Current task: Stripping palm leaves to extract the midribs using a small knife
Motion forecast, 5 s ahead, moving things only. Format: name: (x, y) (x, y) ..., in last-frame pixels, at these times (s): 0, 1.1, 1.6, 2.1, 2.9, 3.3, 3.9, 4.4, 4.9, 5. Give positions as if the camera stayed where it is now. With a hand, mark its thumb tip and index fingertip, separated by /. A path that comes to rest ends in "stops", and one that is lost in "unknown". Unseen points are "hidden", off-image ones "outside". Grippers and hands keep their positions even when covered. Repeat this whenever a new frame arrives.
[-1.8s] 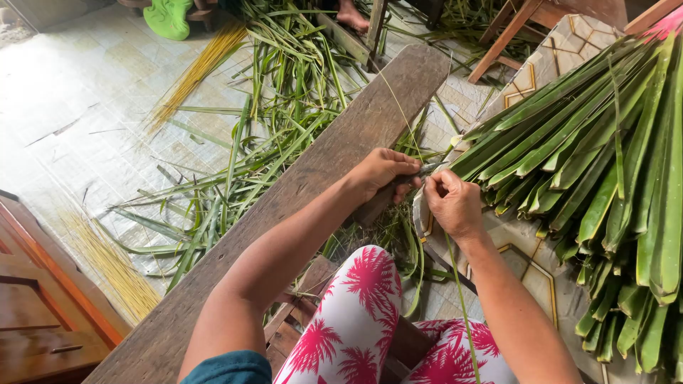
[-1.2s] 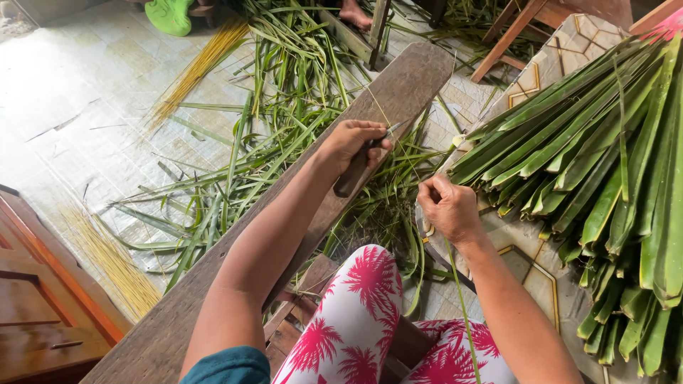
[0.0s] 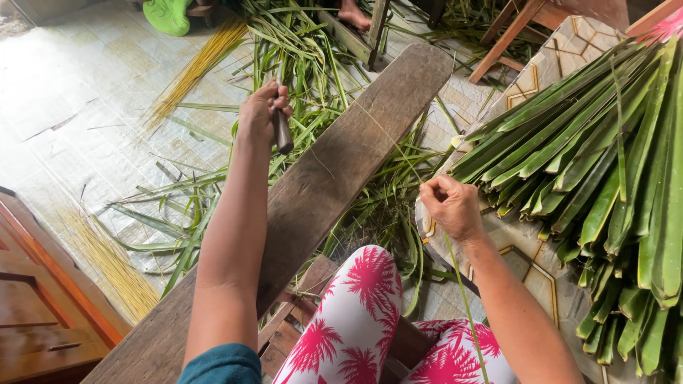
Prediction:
small knife with dark wooden handle: (281, 117) (359, 154) (311, 132) (350, 158) (361, 164) (327, 142) (293, 122) (393, 185) (393, 183) (387, 176)
long thin palm leaf midrib: (434, 203) (436, 201) (435, 202) (440, 197) (436, 204) (434, 204) (440, 196) stops
left hand: (274, 84)/(275, 79) (377, 125)/(381, 120) (322, 97)/(324, 94) (375, 127)/(379, 121) (384, 136)/(388, 134) (343, 110)/(346, 105) (297, 88)/(298, 83) (415, 166)/(422, 161) (415, 161)/(421, 157) (410, 152)/(416, 146)
right hand: (423, 188)/(422, 195) (423, 185)/(422, 188) (423, 190)/(422, 195) (433, 181)/(431, 186) (426, 184)/(429, 193) (426, 186)/(428, 196) (429, 177)/(426, 183) (439, 169)/(435, 175) stops

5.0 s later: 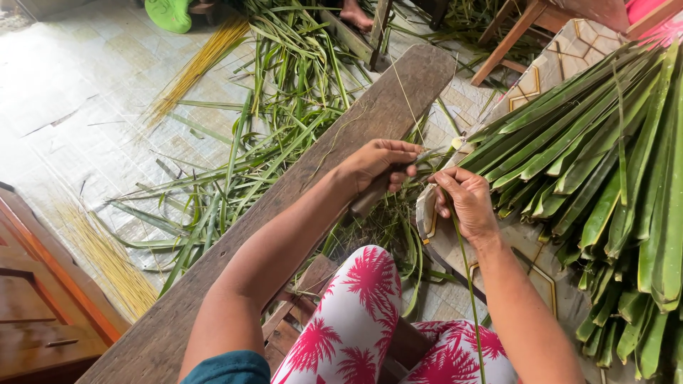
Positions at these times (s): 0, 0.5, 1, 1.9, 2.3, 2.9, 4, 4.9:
small knife with dark wooden handle: (390, 177) (351, 146) (313, 127) (399, 186) (353, 147) (401, 191) (361, 155) (397, 188)
long thin palm leaf midrib: (447, 201) (442, 201) (444, 204) (448, 202) (438, 204) (440, 202) (433, 202) (440, 203)
left hand: (413, 154)/(419, 148) (371, 113)/(377, 104) (323, 90)/(327, 81) (421, 164)/(429, 160) (374, 108)/(379, 99) (423, 172)/(429, 168) (378, 124)/(382, 120) (420, 170)/(426, 167)
right hand: (438, 173)/(433, 178) (429, 183)/(427, 189) (430, 189)/(429, 196) (441, 174)/(434, 179) (431, 186)/(425, 188) (434, 181)/(432, 181) (421, 189)/(421, 189) (433, 179)/(432, 179)

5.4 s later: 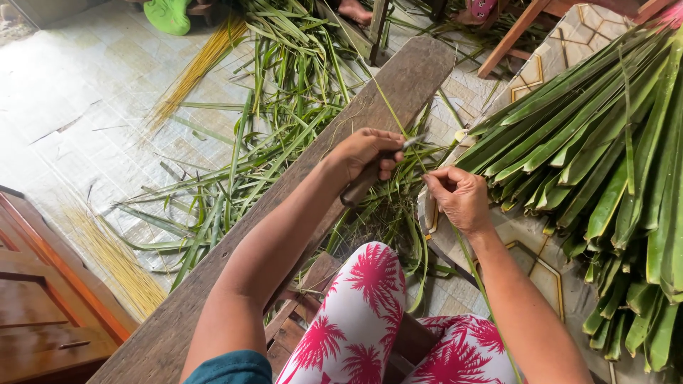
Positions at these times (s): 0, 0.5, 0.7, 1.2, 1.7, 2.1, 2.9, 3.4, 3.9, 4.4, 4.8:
small knife with dark wooden handle: (377, 167) (335, 129) (321, 117) (405, 186) (407, 181) (393, 166) (340, 129) (382, 171) (396, 180) (352, 145) (344, 143)
left hand: (399, 141)/(404, 137) (347, 95)/(350, 91) (318, 82)/(320, 76) (424, 163)/(432, 156) (424, 160)/(431, 156) (412, 139)/(417, 132) (347, 87)/(350, 79) (409, 147)/(414, 140) (415, 160)/(423, 155) (369, 109)/(374, 100) (359, 103)/(363, 94)
right hand: (427, 179)/(426, 176) (421, 183)/(421, 182) (424, 177)/(421, 183) (446, 164)/(439, 170) (446, 163)/(439, 170) (442, 165)/(435, 173) (430, 177)/(424, 187) (441, 165)/(435, 170) (438, 167)/(434, 174) (429, 179)/(426, 185) (429, 174)/(428, 178)

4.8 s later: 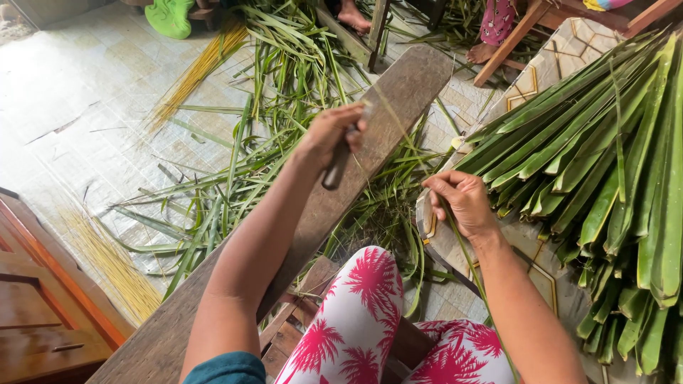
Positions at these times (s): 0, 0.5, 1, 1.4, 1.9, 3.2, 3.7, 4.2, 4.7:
small knife with dark wooden handle: (345, 147) (393, 186) (354, 153) (318, 131) (356, 164) (303, 135) (284, 131) (264, 119) (242, 106)
long thin palm leaf midrib: (442, 201) (443, 201) (437, 203) (431, 208) (439, 201) (422, 206) (433, 241) (452, 257) (491, 228)
left hand: (360, 108)/(364, 100) (413, 165)/(420, 160) (373, 123)/(379, 116) (327, 92)/(329, 86) (384, 135)/(387, 128) (312, 103)/(316, 97) (283, 97)/(289, 91) (296, 120)/(290, 136) (284, 126)/(277, 115)
right hand: (428, 179)/(427, 183) (429, 176)/(429, 181) (422, 185)/(422, 187) (414, 197)/(415, 198) (427, 181)/(426, 182) (414, 204)/(411, 203) (490, 304)/(485, 290) (541, 348)/(540, 338) (548, 362)/(549, 351)

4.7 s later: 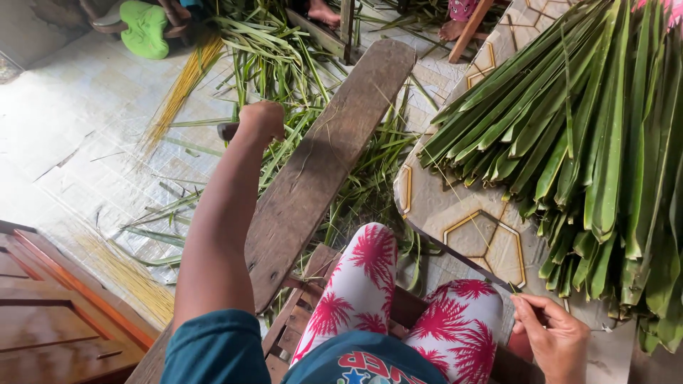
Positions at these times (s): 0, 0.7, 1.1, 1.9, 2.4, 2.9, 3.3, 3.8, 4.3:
small knife with dark wooden handle: (239, 130) (251, 118) (326, 118) (341, 130) (308, 140) (332, 158) (292, 170) (311, 194) (353, 209)
long thin palm leaf midrib: (461, 205) (471, 203) (483, 196) (447, 183) (451, 178) (433, 178) (430, 178) (418, 155) (419, 154)
left hand: (278, 142)/(271, 133) (286, 147)/(275, 128) (343, 136)/(319, 133) (351, 139)/(365, 129) (320, 151)/(330, 138) (337, 165)/(336, 164) (304, 129)/(310, 138) (318, 151)/(324, 167) (373, 182)/(382, 183)
right hand: (517, 306)/(517, 297) (522, 303)/(523, 295) (525, 299)/(525, 292) (496, 278)/(495, 269) (497, 277)/(496, 270) (480, 273)/(477, 268) (470, 256)/(466, 252) (440, 203)/(438, 208) (443, 205)/(442, 210)

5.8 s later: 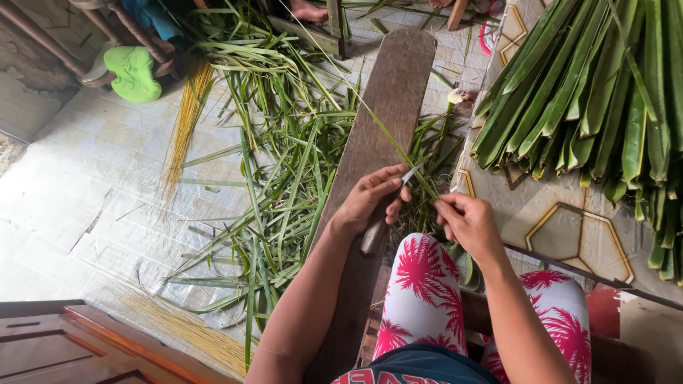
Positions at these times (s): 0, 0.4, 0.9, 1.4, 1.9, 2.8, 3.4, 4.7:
small knife with dark wooden handle: (387, 206) (386, 205) (391, 207) (393, 211) (392, 213) (380, 205) (360, 192) (381, 208)
long thin palm leaf midrib: (391, 139) (370, 130) (364, 128) (366, 130) (366, 132) (383, 158) (381, 175) (361, 142)
left hand: (396, 181)/(405, 165) (393, 178)/(401, 167) (402, 184)/(406, 175) (408, 190)/(410, 187) (406, 192)/(409, 191) (392, 180)/(397, 181) (354, 161)/(363, 154) (394, 184)/(396, 182)
right hand: (439, 203)/(434, 203) (421, 200)/(415, 200) (415, 189)/(410, 198) (418, 198)/(412, 208) (428, 212)/(418, 217) (465, 272)/(459, 263) (491, 295)/(484, 284) (439, 229)/(428, 230)

